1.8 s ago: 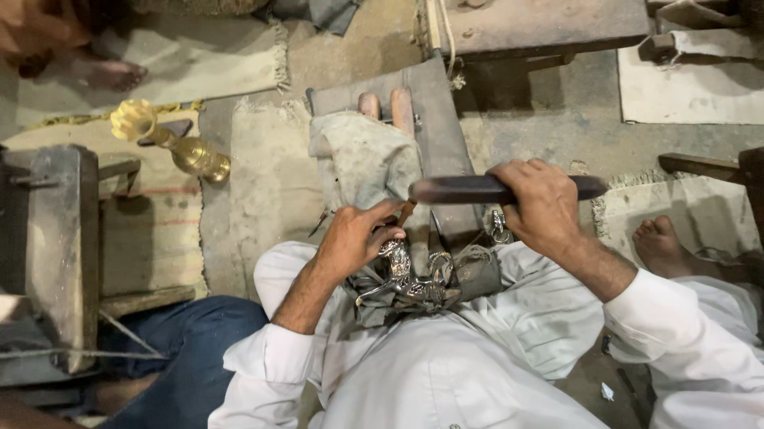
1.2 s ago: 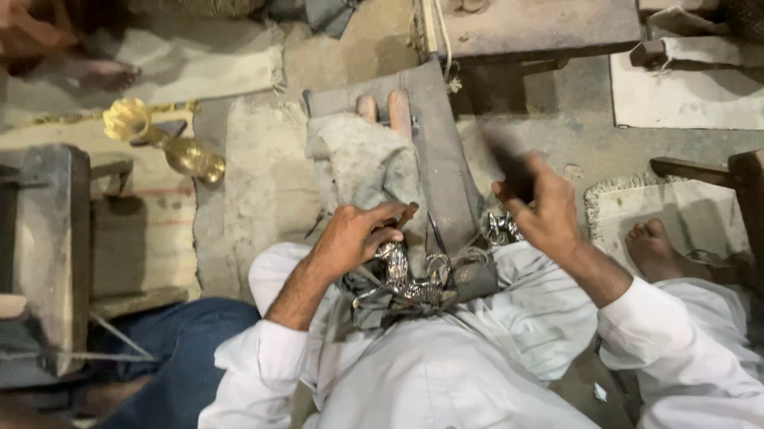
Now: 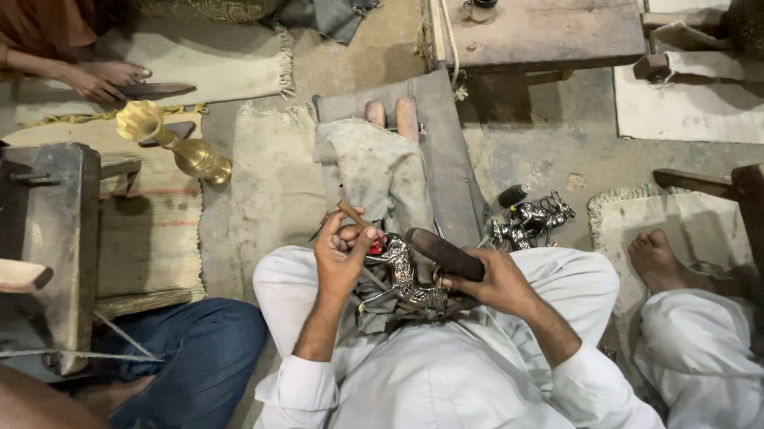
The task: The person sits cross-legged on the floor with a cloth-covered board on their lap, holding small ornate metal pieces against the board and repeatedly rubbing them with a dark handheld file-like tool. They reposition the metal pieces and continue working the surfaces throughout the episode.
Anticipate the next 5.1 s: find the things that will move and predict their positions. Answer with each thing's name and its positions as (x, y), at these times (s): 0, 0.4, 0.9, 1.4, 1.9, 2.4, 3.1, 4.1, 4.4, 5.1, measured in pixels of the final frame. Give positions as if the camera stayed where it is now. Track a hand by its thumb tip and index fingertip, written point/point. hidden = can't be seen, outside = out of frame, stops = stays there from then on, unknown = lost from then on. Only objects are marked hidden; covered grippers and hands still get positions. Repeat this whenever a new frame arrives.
dark wooden mallet stick: (468, 266) (471, 282) (468, 266) (490, 235) (457, 156) (449, 144) (470, 142) (451, 145) stops
small brown chisel: (358, 219) (362, 254) (347, 220) (368, 238) (362, 243) (363, 237) (366, 239) (369, 236) stops
left hand: (372, 229)/(360, 211) (379, 259)/(367, 245) (368, 221)/(351, 206) (392, 237)/(375, 227) (389, 235)/(371, 235) (391, 237)/(374, 236) (392, 237)/(374, 240) (393, 237)/(376, 234) stops
right hand: (446, 284)/(449, 265) (447, 295)/(462, 283) (441, 285)/(451, 261) (471, 258)/(469, 230) (416, 171)/(411, 160) (423, 160)/(412, 147) (453, 163)/(437, 153) (448, 152)/(425, 141) (440, 156)/(434, 143) (452, 152)/(436, 135)

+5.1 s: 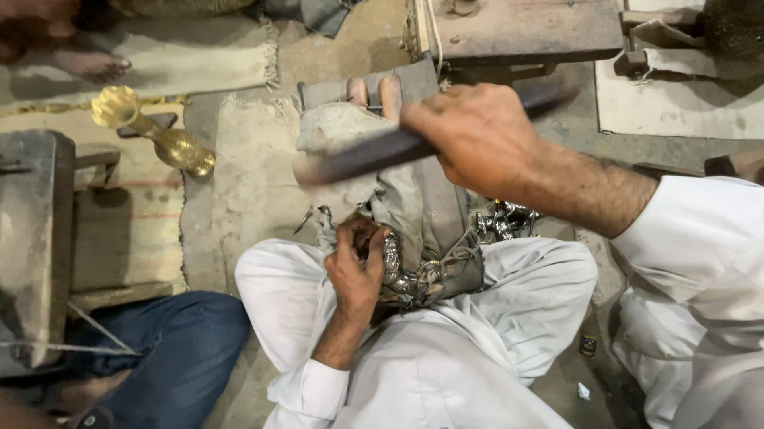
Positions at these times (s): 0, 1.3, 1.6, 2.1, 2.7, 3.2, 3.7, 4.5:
dark wooden mallet stick: (437, 133) (471, 153) (465, 144) (473, 148) (485, 155) (490, 162) (487, 163) (482, 192)
small brown chisel: (359, 226) (363, 236) (360, 230) (366, 229) (374, 228) (374, 235) (379, 229) (361, 224)
left hand: (384, 229)/(363, 225) (382, 233)/(367, 226) (386, 231)/(369, 223) (388, 232)/(373, 220) (390, 233)/(375, 220) (390, 235)/(376, 217) (386, 237)/(379, 219) (384, 227)/(365, 213)
right hand: (435, 141)/(419, 124) (450, 156)/(441, 143) (441, 154)/(443, 146) (468, 156)/(448, 145) (483, 166)/(464, 152) (488, 173)/(465, 157) (485, 171)/(468, 156) (471, 216)/(472, 192)

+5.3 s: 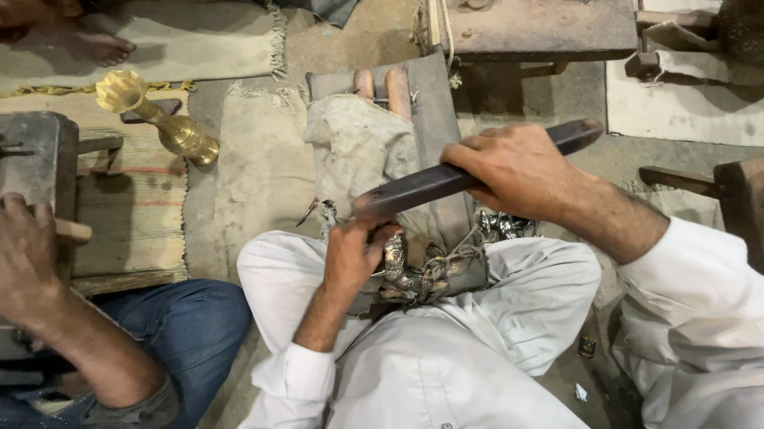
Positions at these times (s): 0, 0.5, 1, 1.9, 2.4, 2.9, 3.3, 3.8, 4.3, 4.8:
dark wooden mallet stick: (477, 169) (525, 179) (495, 190) (472, 140) (465, 142) (492, 133) (506, 141) (502, 160) (511, 165) (505, 161)
small brown chisel: (370, 226) (406, 217) (364, 218) (367, 216) (368, 215) (368, 215) (377, 213) (384, 211) (388, 212) (381, 211)
left hand: (395, 227)/(389, 212) (406, 230)/(408, 206) (384, 225)/(368, 211) (387, 223)/(368, 213) (388, 223)/(371, 211) (388, 225)/(371, 210) (388, 225)/(380, 205) (390, 225)/(382, 202) (387, 224)/(384, 198) (389, 224)/(377, 199)
right hand: (472, 189)/(454, 160) (513, 183)/(521, 168) (498, 207)/(482, 177) (463, 146)/(445, 136) (458, 157)/(444, 133) (480, 141)/(456, 135) (494, 165)/(474, 134) (496, 172)/(483, 152) (507, 176)/(489, 160) (498, 169)/(476, 153)

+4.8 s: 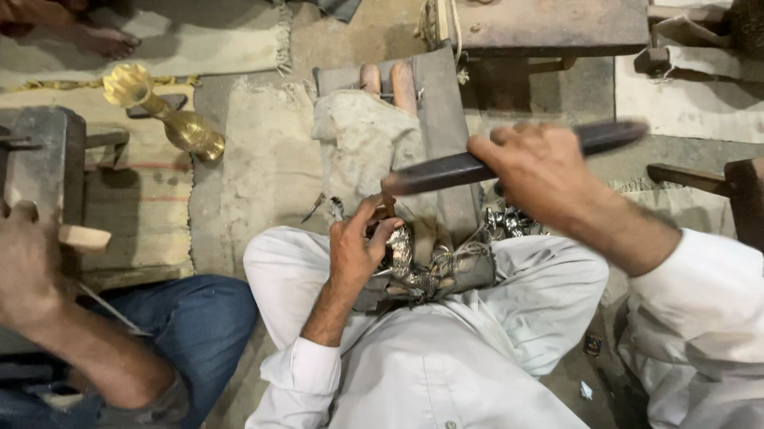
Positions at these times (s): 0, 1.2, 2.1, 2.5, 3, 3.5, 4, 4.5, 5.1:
dark wooden mallet stick: (513, 157) (487, 148) (505, 159) (473, 247) (488, 240) (492, 181) (505, 172) (499, 171) (496, 139)
small brown chisel: (387, 207) (381, 215) (367, 218) (351, 203) (389, 193) (399, 196) stops
left hand: (395, 220)/(383, 195) (395, 225)/(384, 209) (386, 224)/(373, 208) (368, 212)/(354, 199) (396, 213)/(388, 190) (404, 215)/(396, 191) stops
right hand: (506, 166)/(484, 149) (490, 156)/(472, 137) (489, 165)/(470, 154) (448, 266)/(452, 248) (477, 250)/(473, 238) (474, 202)/(476, 168) (504, 186)/(485, 159) (498, 185)/(486, 157) (488, 170)/(488, 147)

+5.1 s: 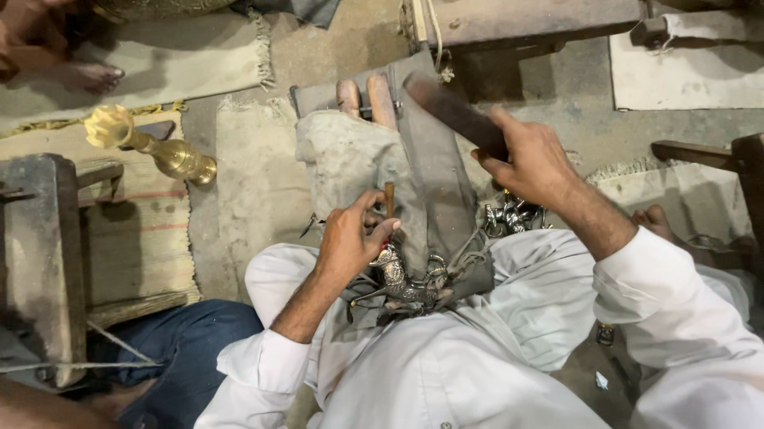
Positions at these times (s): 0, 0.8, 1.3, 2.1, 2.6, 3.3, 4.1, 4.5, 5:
dark wooden mallet stick: (487, 136) (496, 181) (503, 183) (511, 190) (500, 171) (510, 172) (476, 191) (482, 170) (479, 160)
small brown chisel: (389, 204) (404, 213) (404, 212) (407, 213) (400, 206) (391, 201) (386, 224) (380, 225) (384, 217)
left hand: (397, 222)/(385, 200) (409, 231)/(400, 205) (408, 232)/(400, 206) (407, 231)/(402, 203) (402, 226)/(397, 199) (394, 222)/(390, 198) (393, 234)/(379, 213) stops
right hand: (482, 168)/(480, 144) (493, 196)/(494, 173) (504, 195)/(502, 173) (507, 204)/(502, 177) (495, 191)/(499, 165) (501, 198)/(505, 176) (470, 200)/(469, 179) (480, 179)/(469, 161) (482, 172)/(472, 153)

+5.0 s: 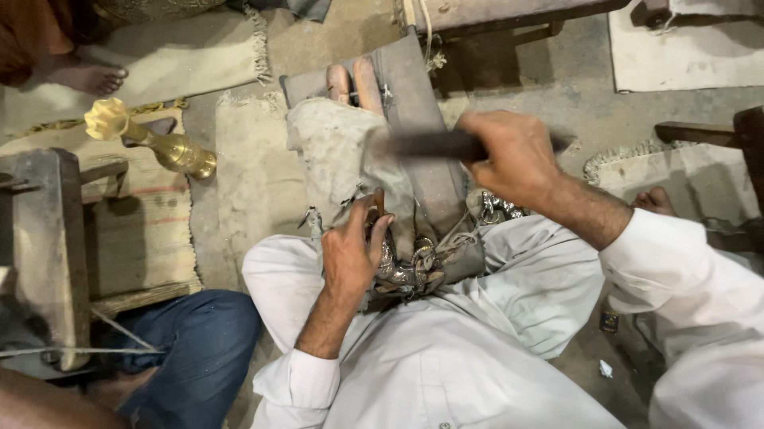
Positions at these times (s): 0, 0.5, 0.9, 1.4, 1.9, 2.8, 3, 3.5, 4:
dark wooden mallet stick: (472, 144) (472, 133) (488, 149) (488, 172) (488, 165) (487, 158) (486, 153) (508, 167) (459, 247)
small brown chisel: (378, 205) (380, 205) (369, 208) (376, 218) (378, 222) (385, 214) (387, 214) (350, 222) (318, 199)
left hand: (386, 217)/(373, 196) (388, 217)/(374, 198) (382, 216)/(368, 199) (387, 227)/(374, 206) (386, 227)/(375, 208) (390, 223)/(379, 204) (389, 225)/(381, 205) (367, 225)/(354, 211) (341, 203)/(326, 194)
right hand: (475, 156)/(464, 137) (474, 156)/(465, 133) (482, 157)/(467, 139) (488, 185)/(473, 162) (480, 174)/(468, 154) (479, 164)/(475, 144) (479, 167)/(476, 143) (501, 182)/(492, 158) (434, 265)/(443, 249)

